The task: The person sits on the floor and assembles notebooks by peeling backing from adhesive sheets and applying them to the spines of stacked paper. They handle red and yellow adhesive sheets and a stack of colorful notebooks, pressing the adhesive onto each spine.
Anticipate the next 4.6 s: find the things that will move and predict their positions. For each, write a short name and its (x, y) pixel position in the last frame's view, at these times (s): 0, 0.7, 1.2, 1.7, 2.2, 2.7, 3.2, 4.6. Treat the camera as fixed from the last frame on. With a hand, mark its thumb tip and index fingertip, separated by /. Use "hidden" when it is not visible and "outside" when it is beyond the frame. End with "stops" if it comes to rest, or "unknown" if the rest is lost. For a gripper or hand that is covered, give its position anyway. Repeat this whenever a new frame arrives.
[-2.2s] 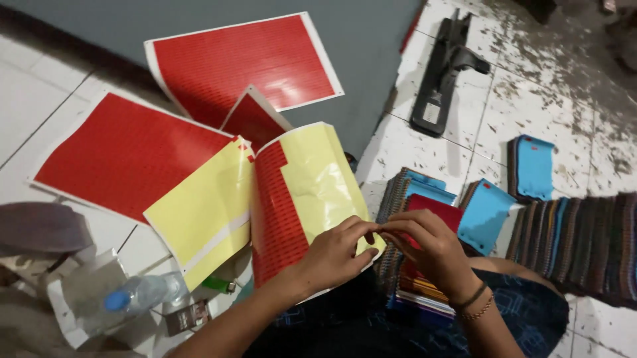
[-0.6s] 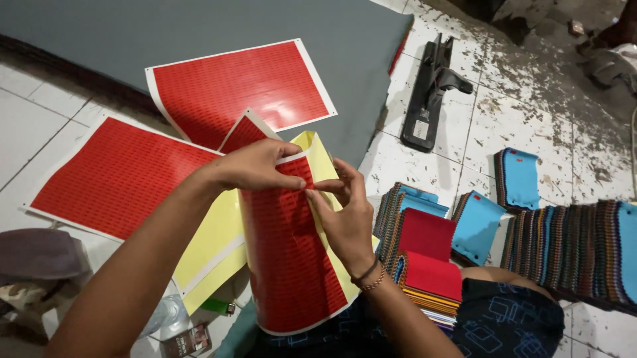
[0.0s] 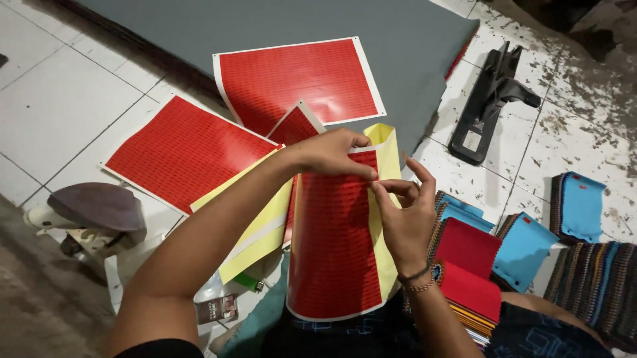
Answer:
partly peeled red and yellow sticker sheet: (343, 231) (345, 233) (346, 233) (346, 229) (348, 224) (347, 202) stops
left hand: (377, 183)/(373, 170) (380, 174)/(376, 160) (384, 171)/(383, 155) (385, 165)/(387, 141) (363, 149)/(368, 125) (458, 219)/(460, 210) (456, 211)/(460, 214) (463, 225)/(456, 223)
right hand: (372, 186)/(409, 160) (378, 183)/(425, 149) (377, 177)/(419, 145) (365, 184)/(418, 155) (457, 200)/(496, 178) (497, 229)/(466, 226) (495, 221)/(467, 228) (486, 228)/(470, 232)

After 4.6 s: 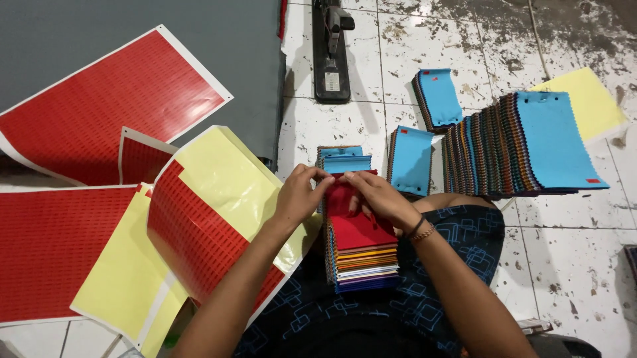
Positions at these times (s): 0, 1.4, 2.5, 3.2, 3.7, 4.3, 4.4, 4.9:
left hand: (332, 179)/(328, 178) (332, 204)/(326, 190) (330, 204)/(326, 183) (330, 189)/(330, 184) (332, 202)/(329, 196) (332, 203)/(329, 184) (332, 203)/(331, 181) (328, 190)/(323, 175)
right hand: (347, 173)/(344, 180) (341, 182)/(347, 166) (336, 182)/(345, 166) (357, 170)/(365, 155) (333, 181)/(346, 159) (337, 181)/(349, 159) (337, 181)/(348, 159) (338, 180)/(338, 154)

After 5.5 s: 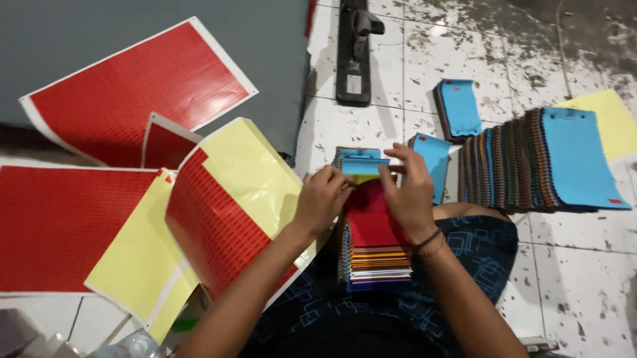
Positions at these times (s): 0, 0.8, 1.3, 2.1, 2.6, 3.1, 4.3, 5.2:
partly peeled red and yellow sticker sheet: (242, 204) (242, 204) (242, 204) (242, 204) (242, 204) (242, 204) (238, 246) (244, 243)
left hand: (352, 189)/(350, 182) (355, 203)/(343, 187) (356, 202)/(350, 181) (357, 178)/(356, 176) (347, 154)/(352, 176) (366, 203)/(365, 194) (201, 177)/(199, 171) (229, 159)/(235, 171)
right hand: (381, 167)/(386, 151) (354, 178)/(361, 154) (358, 180)/(360, 157) (366, 180)/(370, 159) (378, 186)/(374, 156) (399, 181)/(386, 171) (234, 186)/(230, 171) (238, 174)/(247, 147)

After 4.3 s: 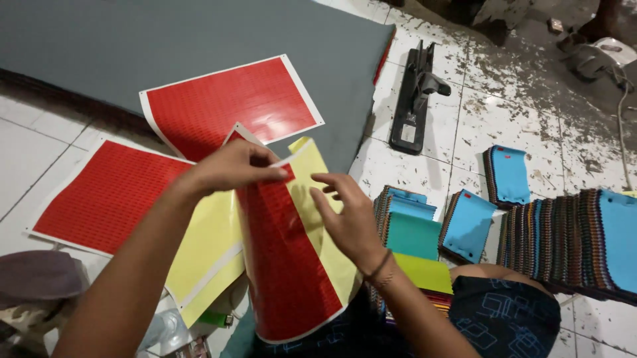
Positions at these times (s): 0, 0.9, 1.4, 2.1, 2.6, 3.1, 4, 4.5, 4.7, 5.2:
partly peeled red and yellow sticker sheet: (297, 244) (311, 239) (316, 243) (332, 244) (332, 245) (320, 228) (307, 212) stops
left hand: (288, 177)/(284, 173) (322, 166)/(321, 177) (328, 168)/(322, 180) (332, 173)/(332, 178) (336, 172)/(328, 182) (315, 160)/(319, 137) (399, 210)/(399, 206) (397, 214)/(396, 209) (390, 207)/(393, 203) (403, 225)/(401, 220)
right hand: (312, 190)/(311, 177) (327, 179)/(341, 159) (336, 178)/(373, 143) (346, 180)/(377, 151) (350, 180)/(380, 149) (425, 192)/(417, 184) (427, 208)/(409, 220) (411, 214)/(404, 224) (422, 211)/(409, 222) (433, 216)/(428, 219)

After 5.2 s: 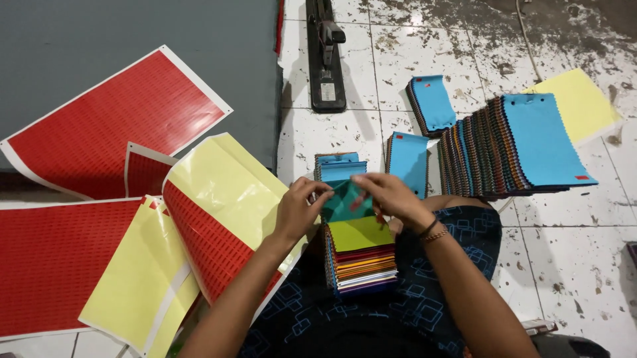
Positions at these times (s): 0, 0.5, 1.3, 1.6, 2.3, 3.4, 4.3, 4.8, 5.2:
left hand: (332, 195)/(330, 189) (327, 206)/(324, 202) (326, 205)/(325, 191) (320, 188)/(315, 178) (323, 211)/(325, 205) (323, 205)/(324, 189) (318, 183)/(320, 201) (336, 198)/(341, 203) (330, 186)/(341, 192)
right hand: (354, 178)/(355, 179) (329, 188)/(334, 175) (330, 192)/(333, 176) (334, 186)/(341, 171) (338, 177)/(345, 157) (332, 188)/(323, 167) (375, 254)/(379, 220) (373, 277)/(386, 233) (373, 278)/(360, 226)

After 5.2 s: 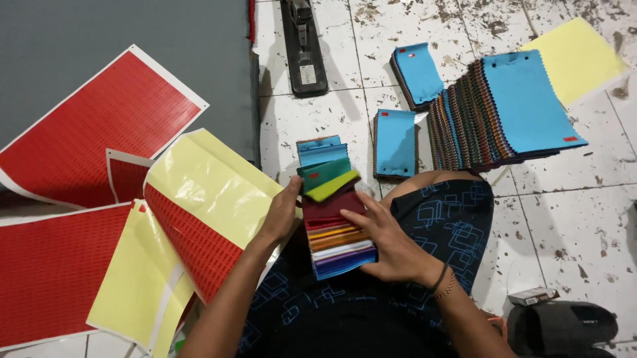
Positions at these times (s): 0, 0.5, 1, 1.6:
left hand: (302, 173)/(319, 178) (281, 175)/(304, 176) (303, 187)/(290, 169) (301, 203)/(298, 190)
right hand: (358, 262)/(339, 211) (336, 175)/(338, 157) (356, 250)/(361, 224) (353, 241)/(365, 246)

